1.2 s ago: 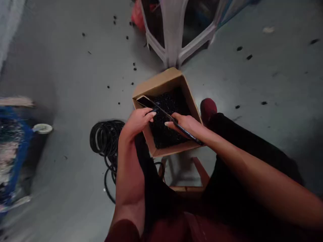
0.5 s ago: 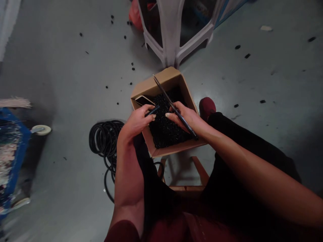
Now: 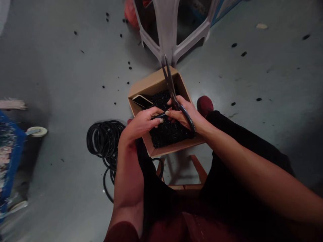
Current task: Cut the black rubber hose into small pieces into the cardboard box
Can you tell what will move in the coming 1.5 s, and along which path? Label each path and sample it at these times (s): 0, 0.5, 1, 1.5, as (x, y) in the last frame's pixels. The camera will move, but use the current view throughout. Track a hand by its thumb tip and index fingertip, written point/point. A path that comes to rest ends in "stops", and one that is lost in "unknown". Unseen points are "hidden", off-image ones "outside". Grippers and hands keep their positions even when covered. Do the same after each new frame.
large black scissors: (174, 98) (178, 94) (167, 105) (164, 111)
black rubber hose: (160, 116) (155, 103) (145, 95) (145, 96)
left hand: (162, 120)/(165, 116) (154, 108)/(156, 105) (144, 101)/(145, 97) (145, 102)/(146, 98)
right hand: (166, 114)/(170, 105) (167, 105)/(171, 101) (159, 115)/(162, 112) (157, 120)/(159, 115)

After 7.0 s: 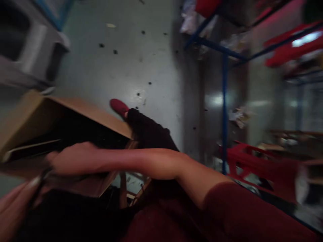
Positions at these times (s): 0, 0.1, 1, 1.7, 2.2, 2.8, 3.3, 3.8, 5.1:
large black scissors: hidden (30, 158) outside (20, 171) (4, 194) (16, 180) (20, 179) (16, 181) (34, 177)
black rubber hose: hidden hidden (7, 193) outside outside outside outside outside outside

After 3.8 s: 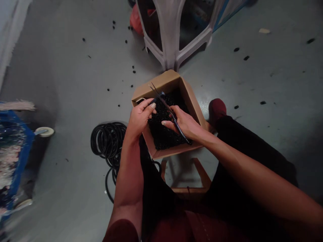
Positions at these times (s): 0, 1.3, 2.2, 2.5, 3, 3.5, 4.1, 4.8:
large black scissors: (171, 112) (173, 117) (173, 118) (172, 119) (168, 123) (169, 125) (184, 104) (199, 91)
black rubber hose: (154, 101) (156, 104) (158, 108) (158, 110) (157, 117) (157, 119) (170, 117) (177, 108)
left hand: (155, 104)/(157, 100) (156, 106)/(157, 115) (159, 111)/(160, 112) (158, 112)/(158, 119) (157, 120)/(154, 127) (157, 121)/(156, 127) (170, 121)/(172, 114) (172, 113)/(175, 109)
right hand: (164, 122)/(167, 112) (168, 121)/(170, 119) (169, 123)/(173, 123) (168, 124)/(172, 124) (168, 131)/(170, 131) (168, 131)/(171, 134) (174, 114)/(178, 110) (188, 103)/(190, 96)

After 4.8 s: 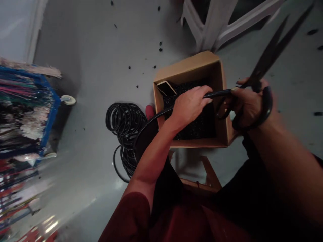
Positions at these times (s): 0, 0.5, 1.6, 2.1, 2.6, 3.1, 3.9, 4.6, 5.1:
large black scissors: (257, 75) (221, 96) (219, 99) (218, 100) (214, 104) (212, 104) (209, 111) (214, 104) (206, 110)
black rubber hose: (215, 94) (201, 74) (205, 83) (202, 82) (200, 85) (195, 88) (188, 95) (185, 82) (189, 84)
left hand: (208, 99)/(212, 95) (196, 78)/(198, 80) (203, 88)/(199, 97) (200, 88)/(197, 95) (202, 88)/(195, 100) (195, 92)/(195, 94) (188, 99)/(186, 104) (184, 87)/(186, 83) (188, 88)/(191, 84)
right hand: (234, 89)/(238, 81) (208, 103)/(211, 98) (208, 106)/(209, 98) (209, 105)/(209, 103) (207, 108)/(208, 106) (204, 110)/(206, 106) (200, 115)/(205, 119) (203, 109)/(203, 110) (196, 115)/(197, 113)

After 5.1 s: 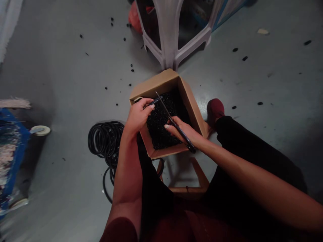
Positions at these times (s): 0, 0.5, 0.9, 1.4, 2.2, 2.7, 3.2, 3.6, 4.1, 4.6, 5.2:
large black scissors: (173, 121) (173, 120) (174, 119) (175, 118) (174, 119) (176, 120) (176, 123) (181, 115) (178, 116) (172, 119) (174, 116)
black rubber hose: (153, 102) (158, 105) (161, 107) (160, 107) (159, 108) (159, 112) (158, 115) (158, 109) (148, 104) (149, 100) (158, 103)
left hand: (153, 106)/(155, 102) (157, 109)/(160, 105) (160, 111)/(163, 108) (160, 110)/(162, 108) (158, 110)/(156, 120) (160, 115)/(157, 120) (158, 116)/(155, 120) (158, 114)/(160, 111) (147, 108)/(149, 106) (149, 106)/(149, 101) (158, 107)/(159, 104)
right hand: (164, 127)/(167, 124) (165, 125)/(168, 124) (166, 124)/(168, 122) (169, 123)/(171, 125) (169, 123)/(171, 125) (168, 125)/(173, 126) (169, 127)/(176, 129) (173, 117)/(177, 122) (170, 120)/(172, 121) (166, 126)/(167, 121) (167, 122)/(167, 118)

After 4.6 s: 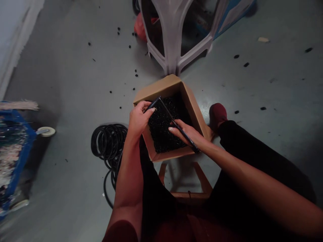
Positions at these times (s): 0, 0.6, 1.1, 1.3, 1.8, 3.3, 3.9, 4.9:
black rubber hose: (153, 104) (162, 107) (166, 109) (166, 110) (164, 111) (160, 107) (164, 109) (164, 111)
left hand: (153, 109)/(153, 105) (162, 111)/(162, 108) (165, 113)/(167, 112) (166, 113)/(167, 113) (164, 114)/(165, 114) (157, 109)/(159, 109) (162, 111)/(164, 111) (163, 113)/(165, 114)
right hand: (169, 129)/(170, 125) (170, 126)/(171, 121) (171, 125)/(171, 120) (172, 124)/(172, 123) (173, 125)/(176, 126) (170, 127)/(172, 130) (171, 126)/(173, 128) (172, 126)/(178, 131)

